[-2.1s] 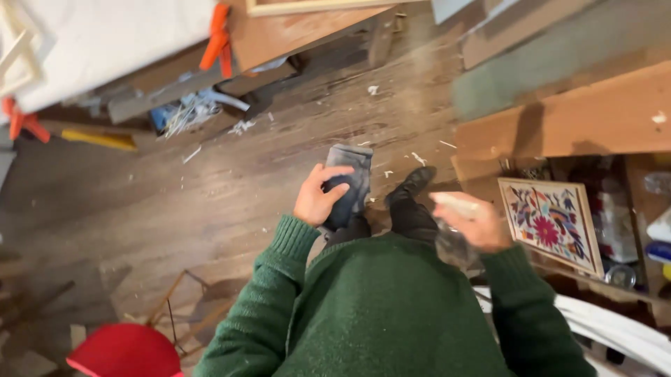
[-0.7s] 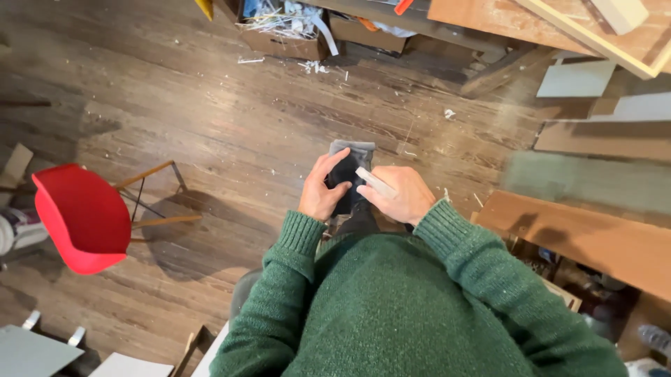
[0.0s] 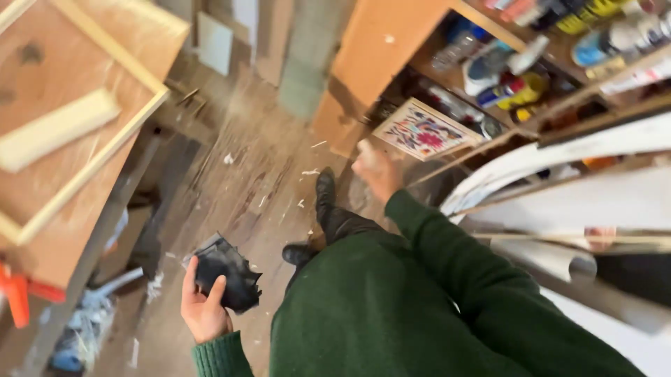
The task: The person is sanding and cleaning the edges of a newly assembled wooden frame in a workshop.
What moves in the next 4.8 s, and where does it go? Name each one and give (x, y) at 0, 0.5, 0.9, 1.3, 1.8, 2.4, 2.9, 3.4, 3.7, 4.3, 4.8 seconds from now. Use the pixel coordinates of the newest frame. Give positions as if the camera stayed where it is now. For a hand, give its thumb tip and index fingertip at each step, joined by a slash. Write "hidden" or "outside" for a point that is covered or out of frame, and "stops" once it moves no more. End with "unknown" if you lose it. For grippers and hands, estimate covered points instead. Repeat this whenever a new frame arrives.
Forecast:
dark gray cloth: (228, 272) (251, 193) (255, 167) (223, 161) (205, 152) (214, 101) (231, 21) (234, 1) (235, 29) (237, 35) (228, 28)
small clear spray bottle: (367, 159) (488, 52) hidden hidden hidden hidden hidden hidden hidden hidden hidden
light wooden frame: (52, 105) (52, 105) (52, 105) (52, 105) (52, 105) (52, 105) (43, 106) (54, 59) (56, 59) (68, 63) (72, 66)
left hand: (225, 279)/(197, 256) (247, 199)/(222, 173) (256, 178)/(232, 155) (225, 172)/(204, 146) (201, 166)/(182, 137) (127, 155)/(102, 128) (132, 131)/(126, 113) (151, 76)/(144, 55) (161, 71)/(152, 48) (176, 66)/(164, 45) (187, 64)/(134, 28)
right hand: (357, 166)/(365, 154) (475, 50)/(499, 49) (399, 26)/(406, 25) (447, 30)/(445, 36) (351, 110)/(343, 116) (216, 84)/(202, 89) (233, 1)/(222, 18) outside/(221, 6) (234, 23)/(225, 29) (236, 31)/(229, 32) (219, 5)/(214, 17)

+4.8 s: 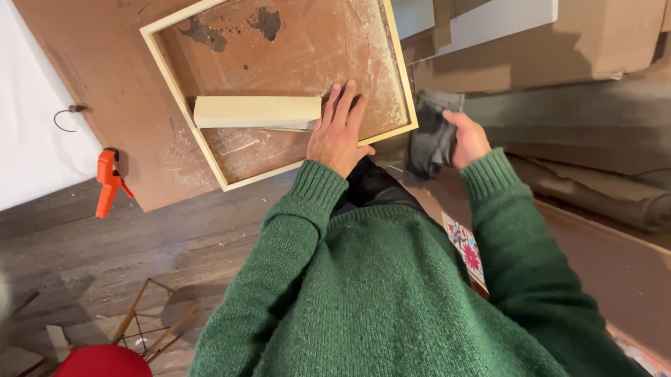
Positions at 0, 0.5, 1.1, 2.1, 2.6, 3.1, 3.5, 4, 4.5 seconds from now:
dark gray cloth: (432, 133) (410, 114) (437, 149) (486, 124) (389, 15) outside outside outside outside
light wooden frame: (285, 78) (278, 83) (282, 81) (281, 83) (277, 62) (279, 57) (283, 61) (280, 55) (284, 60)
left hand: (371, 153)/(364, 96) (368, 152)/(362, 94) (370, 153)/(364, 92) (370, 150)/(361, 87) (368, 151)/(361, 84) outside outside outside outside
right hand: (447, 114)/(433, 109) (430, 127)/(413, 105) (447, 162)/(433, 140) (491, 121)/(499, 109) (402, 24)/outside outside outside outside outside

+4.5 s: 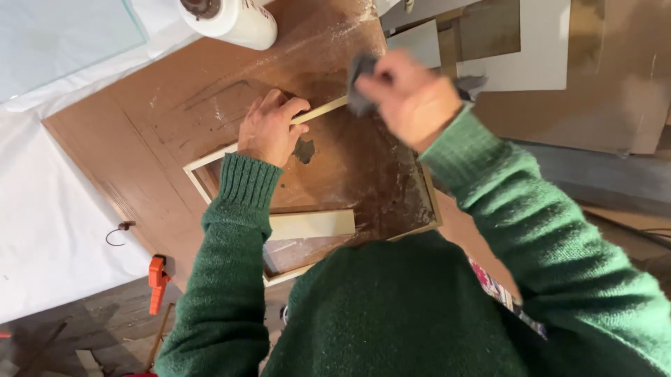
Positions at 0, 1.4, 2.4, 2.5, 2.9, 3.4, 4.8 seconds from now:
dark gray cloth: (364, 84) (390, 90) (403, 101) (414, 147) (472, 295) (483, 279) (442, 263)
light wooden frame: (319, 182) (319, 181) (320, 179) (320, 177) (321, 182) (316, 205) (324, 185)
left hand: (305, 128)/(305, 107) (303, 127)/(303, 107) (305, 127)/(305, 107) (305, 127)/(305, 107) (302, 130)/(300, 110) (200, 200)/(183, 183) (346, 250)/(355, 244)
right hand: (390, 95)/(370, 78) (410, 95)/(396, 84) (418, 124)/(408, 98) (431, 169)/(420, 145) (477, 298)/(472, 278) (485, 276)/(483, 260) (437, 250)/(436, 224)

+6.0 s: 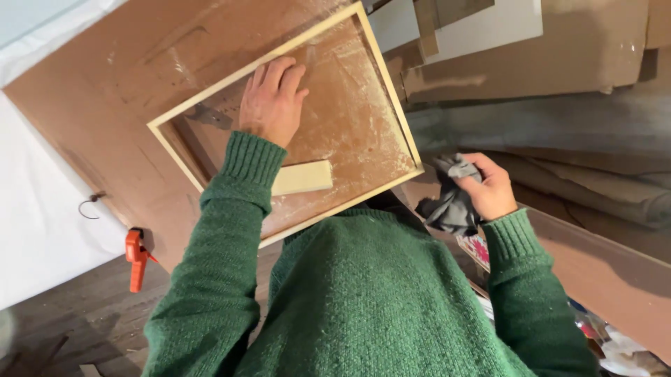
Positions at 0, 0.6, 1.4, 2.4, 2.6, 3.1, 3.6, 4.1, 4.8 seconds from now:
dark gray cloth: (453, 196) (410, 44) (360, 14) (361, 6) (384, 50) (343, 5) (356, 2) outside (372, 22)
light wooden frame: (291, 128) (289, 124) (286, 120) (285, 117) stops
left hand: (302, 95)/(298, 68) (273, 52)/(278, 39) (272, 56)/(279, 37) stops
right hand: (454, 181)/(452, 166) (422, 55)/(419, 26) (375, 38)/(364, 10) (373, 26)/(368, 3) (392, 68)/(386, 44) (361, 20)/outside (375, 19)/outside (375, 12)/outside (379, 49)/(374, 22)

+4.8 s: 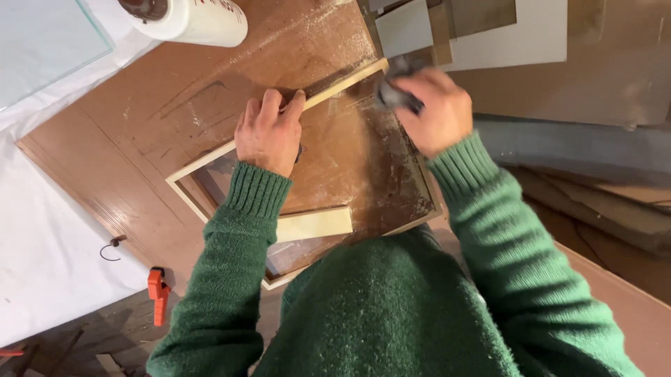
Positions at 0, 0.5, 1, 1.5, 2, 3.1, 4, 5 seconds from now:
dark gray cloth: (397, 86) (386, 71) (437, 201) (445, 198) (471, 235) (474, 222) (454, 249) (473, 246)
light wooden frame: (310, 174) (312, 178) (303, 164) (293, 173) (294, 172) (297, 170) (303, 162) (300, 169)
left hand: (292, 117)/(300, 95) (291, 115)/(300, 95) (293, 128)/(289, 100) (396, 235)/(387, 188) (395, 233)/(388, 188) (399, 228)/(386, 187) (391, 226)/(384, 188) (394, 233)/(386, 189)
right hand: (403, 111)/(400, 87) (400, 86)/(396, 65) (443, 196)/(436, 182) (448, 192)/(438, 180) (482, 229)/(465, 219) (457, 224)/(464, 209) (459, 237)/(452, 222) (480, 247)/(474, 231)

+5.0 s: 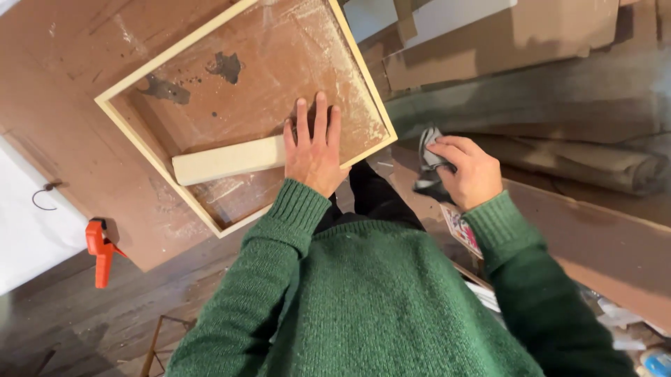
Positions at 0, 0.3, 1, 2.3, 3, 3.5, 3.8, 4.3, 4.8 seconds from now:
dark gray cloth: (431, 163) (399, 148) (459, 201) (197, 232) (106, 301) outside outside outside hidden
light wooden frame: (252, 107) (251, 105) (250, 109) (242, 128) (242, 128) (242, 128) (242, 128) (242, 128) (238, 120)
pale sanding block: (233, 159) (233, 159) (233, 159) (233, 159) (233, 159) (233, 159) (233, 159) (233, 159) (248, 127)
left hand: (351, 165)/(334, 107) (350, 169)/(334, 108) (353, 174)/(339, 107) (173, 282)/(169, 240) (93, 328)/(19, 323) outside (74, 265)/(30, 252) (198, 241)/(173, 220) (271, 229)/(249, 216)
right hand: (441, 170)/(432, 150) (405, 142)/(390, 127) (453, 191)/(434, 181) (211, 328)/(165, 310) (119, 251)/(114, 282) (206, 270)/(220, 278) (248, 274)/(257, 270) (239, 209)/(211, 179) (276, 144)/(255, 105)

